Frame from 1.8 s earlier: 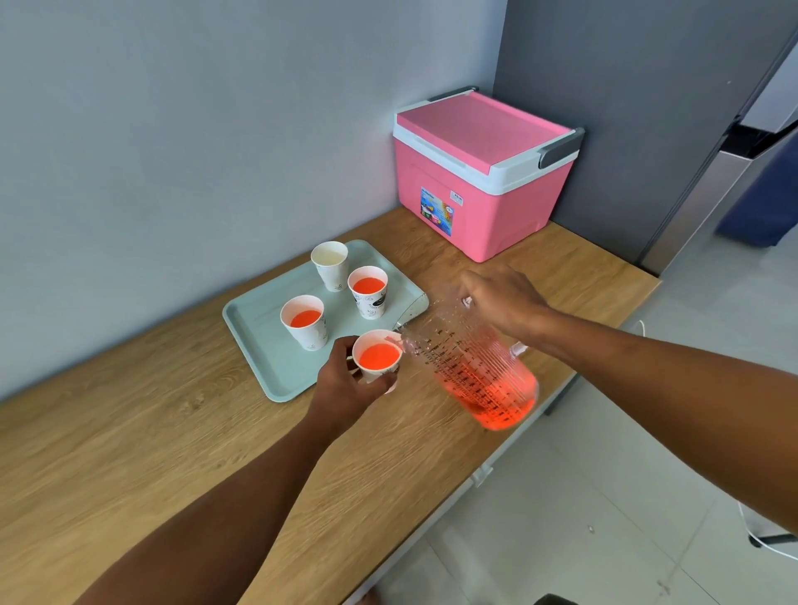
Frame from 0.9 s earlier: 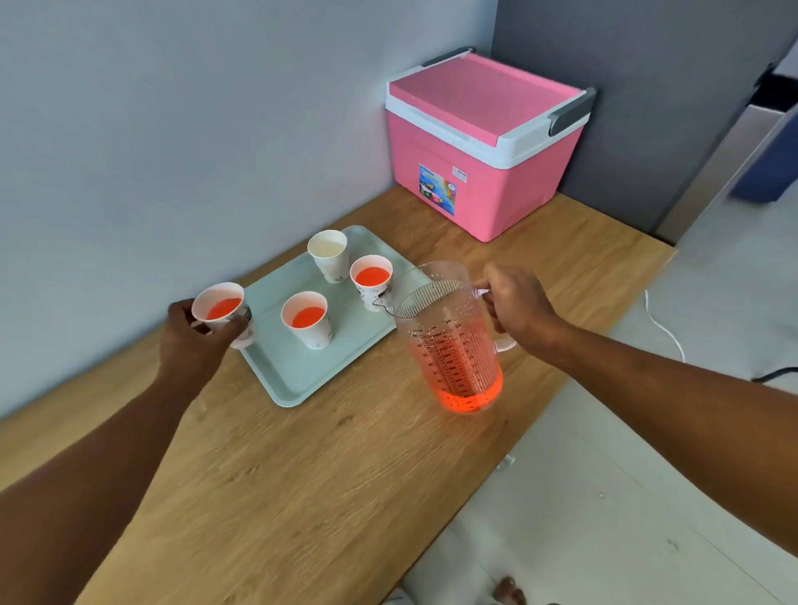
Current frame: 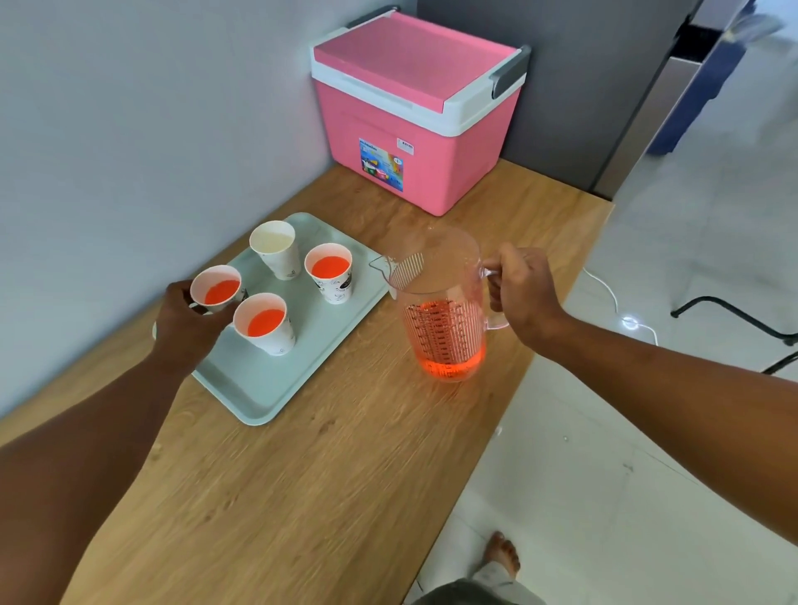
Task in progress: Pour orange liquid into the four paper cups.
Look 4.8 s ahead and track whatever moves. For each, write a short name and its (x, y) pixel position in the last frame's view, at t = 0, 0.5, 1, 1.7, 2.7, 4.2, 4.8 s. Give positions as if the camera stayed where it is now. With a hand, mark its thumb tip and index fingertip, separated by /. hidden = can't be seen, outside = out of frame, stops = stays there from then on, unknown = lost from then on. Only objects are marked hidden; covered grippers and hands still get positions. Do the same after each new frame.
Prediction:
clear plastic measuring pitcher: (441, 304) (418, 311) (411, 322) (439, 310) (454, 323) (489, 358) (494, 361)
white paper cup: (276, 248) (276, 248) (276, 248) (276, 248) (281, 249) (358, 387) (368, 390)
left hand: (248, 298)/(209, 288) (208, 339)/(161, 319) (199, 365)/(149, 354) (272, 269)/(234, 238) (296, 260)/(263, 233) (384, 408)/(338, 363) (390, 411)/(350, 360)
right hand: (496, 253)/(497, 289) (465, 254)/(473, 289) (434, 256)/(446, 292) (474, 247)/(472, 282) (500, 272)/(499, 312) (441, 271)/(472, 299) (425, 289)/(470, 311)

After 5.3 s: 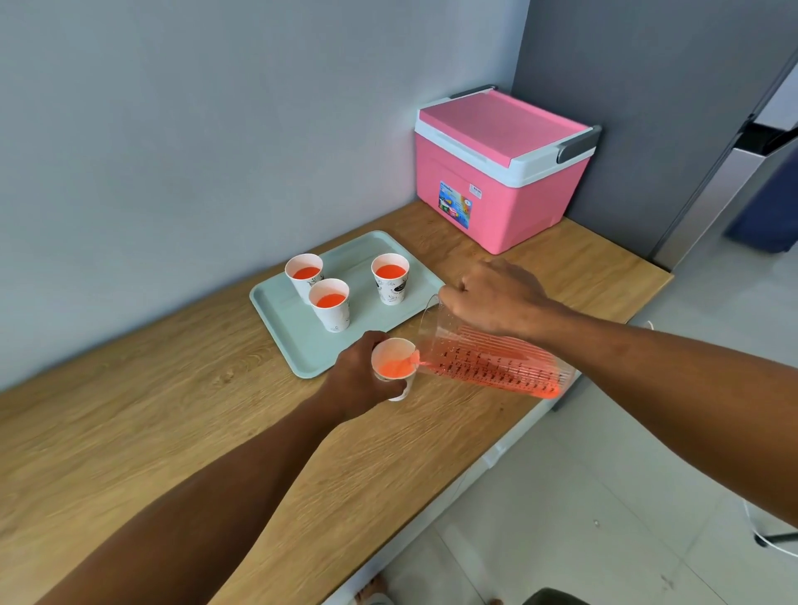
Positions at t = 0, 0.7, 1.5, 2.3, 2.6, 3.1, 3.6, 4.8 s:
clear plastic measuring pitcher: (494, 351) (494, 343) (492, 343) (485, 332) (487, 324) (477, 311) (460, 318) (522, 310)
white paper cup: (395, 367) (400, 364) (397, 355) (373, 267) (352, 226) (357, 244) (358, 253) (352, 251)
left hand: (408, 386)/(391, 337) (413, 386)/(396, 336) (410, 372)/(391, 326) (385, 276)/(362, 239) (364, 230)/(340, 204) (367, 251)/(350, 231) (363, 262)/(344, 237) (432, 262)/(423, 245)
right hand: (444, 285)/(475, 303) (441, 277)/(472, 298) (463, 265)/(485, 293) (508, 257)/(498, 278) (516, 256)/(502, 288) (510, 262)/(510, 291) (494, 275)/(500, 300) (566, 265)/(575, 294)

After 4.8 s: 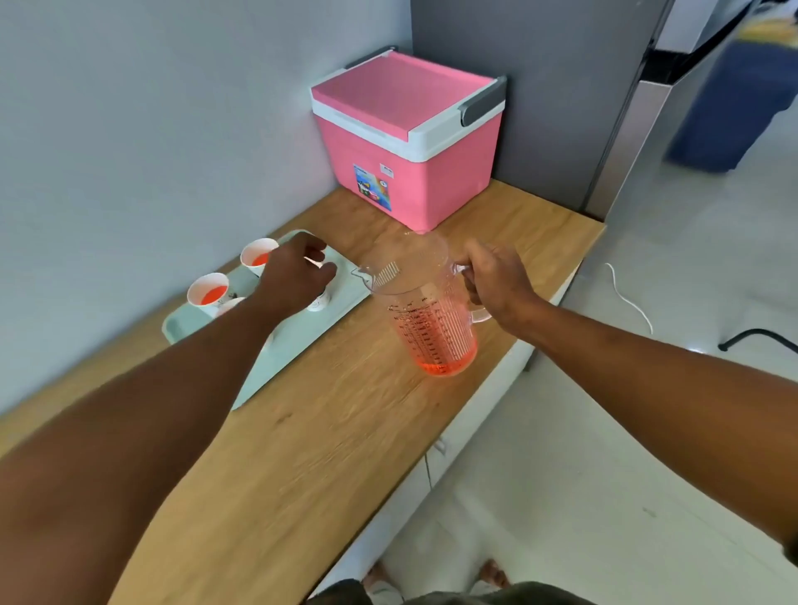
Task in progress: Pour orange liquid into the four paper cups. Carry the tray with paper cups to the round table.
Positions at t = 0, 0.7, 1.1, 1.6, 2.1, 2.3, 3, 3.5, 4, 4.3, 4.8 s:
clear plastic measuring pitcher: (426, 306) (481, 266) (494, 230) (481, 205) (476, 204) (475, 207) (488, 199) stops
white paper cup: (232, 307) (232, 307) (232, 307) (232, 307) (232, 307) (232, 307) (232, 307) (232, 307) (232, 307) (232, 307) (243, 321)
white paper cup: (318, 294) (318, 294) (318, 294) (318, 294) (318, 294) (318, 294) (318, 294) (318, 294) (318, 294) (318, 294) (304, 282)
left hand: (332, 265)/(322, 247) (432, 292)/(423, 283) (441, 267)/(433, 262) (449, 243)/(439, 240) (458, 239)/(448, 236) (457, 243)/(447, 240) (431, 275)/(423, 271) (345, 350)/(337, 345) (278, 358)/(257, 359) (270, 338)/(231, 345) (266, 314)/(225, 315)
right hand: (463, 249)/(469, 284) (535, 209)/(551, 226) (543, 177)/(555, 190) (530, 153)/(541, 166) (527, 156)/(535, 167) (525, 160)/(533, 170) (537, 209)/(547, 202) (435, 288)/(444, 279) (342, 299)/(347, 278) (320, 302)/(325, 276) (299, 303)/(312, 279)

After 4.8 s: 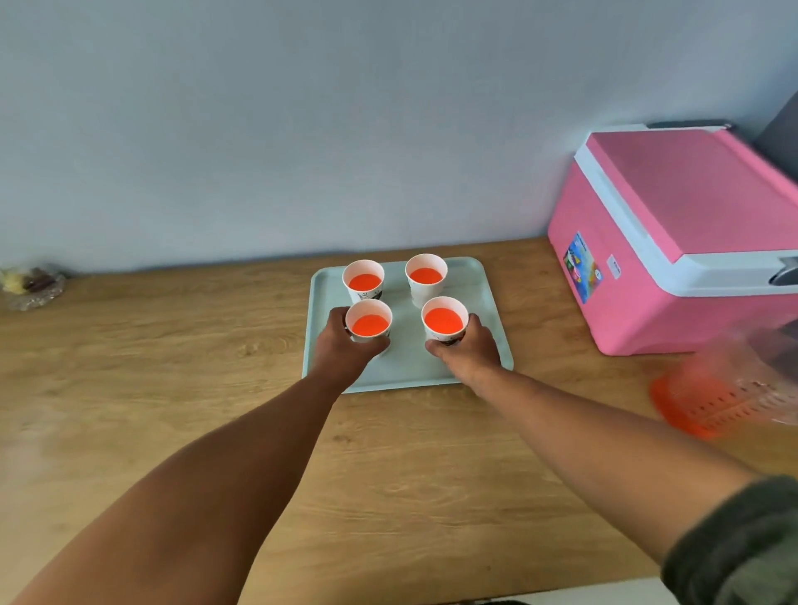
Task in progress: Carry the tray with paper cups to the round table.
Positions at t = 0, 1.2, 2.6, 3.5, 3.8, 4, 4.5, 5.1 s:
pale green tray: (405, 324) (405, 324) (405, 324) (405, 324) (405, 324) (405, 324) (404, 328) (409, 359)
white paper cup: (364, 282) (364, 282) (377, 285) (377, 285) (377, 285) (377, 285) (376, 287) (379, 315)
white paper cup: (426, 278) (426, 278) (425, 281) (425, 282) (425, 282) (425, 282) (425, 284) (431, 312)
white paper cup: (369, 326) (378, 333) (378, 333) (378, 333) (378, 333) (378, 333) (376, 335) (379, 369)
white paper cup: (444, 323) (433, 329) (433, 329) (433, 329) (433, 329) (433, 329) (432, 332) (440, 365)
left hand: (390, 338)/(358, 313) (359, 337)/(338, 312) (379, 304)/(370, 267) (326, 309)/(315, 292) (308, 339)/(300, 328) (312, 345)/(305, 332) (313, 359)/(312, 322) (314, 394)/(307, 353)
right hand: (426, 343)/(454, 325) (469, 335)/(483, 314) (422, 299)/(427, 267) (475, 303)/(483, 288) (493, 321)/(507, 305) (490, 331)/(498, 319) (493, 347)/(491, 310) (504, 378)/(500, 331)

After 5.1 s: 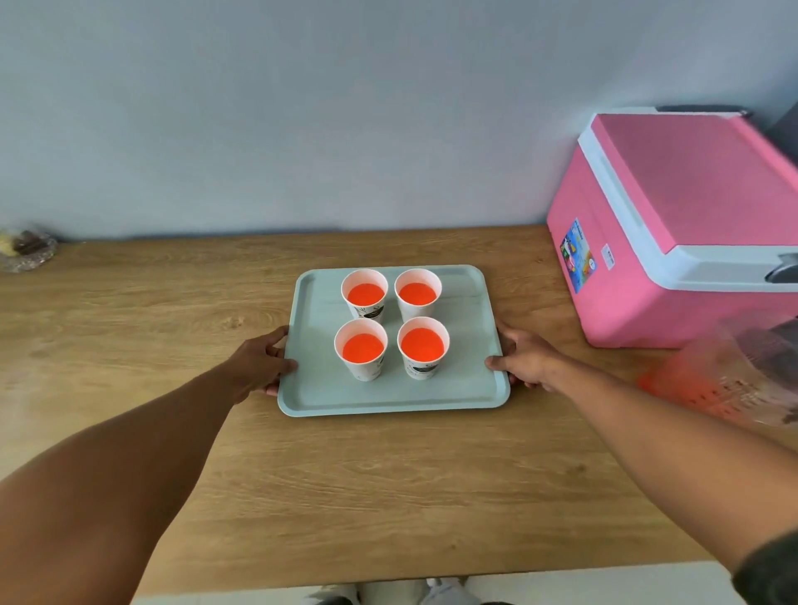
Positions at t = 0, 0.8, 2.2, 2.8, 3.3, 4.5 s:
pale green tray: (393, 339) (456, 414) outside outside outside outside
white paper cup: (365, 294) (449, 352) outside hidden hidden hidden
white paper cup: (418, 293) (506, 380) outside hidden hidden hidden
white paper cup: (362, 348) (420, 408) outside outside outside outside
white paper cup: (423, 347) (486, 444) outside outside hidden hidden
left hand: (295, 369)/(291, 328) (343, 391)/(361, 345) outside outside outside outside
right hand: (487, 364)/(488, 316) (551, 500)/(578, 441) outside unknown

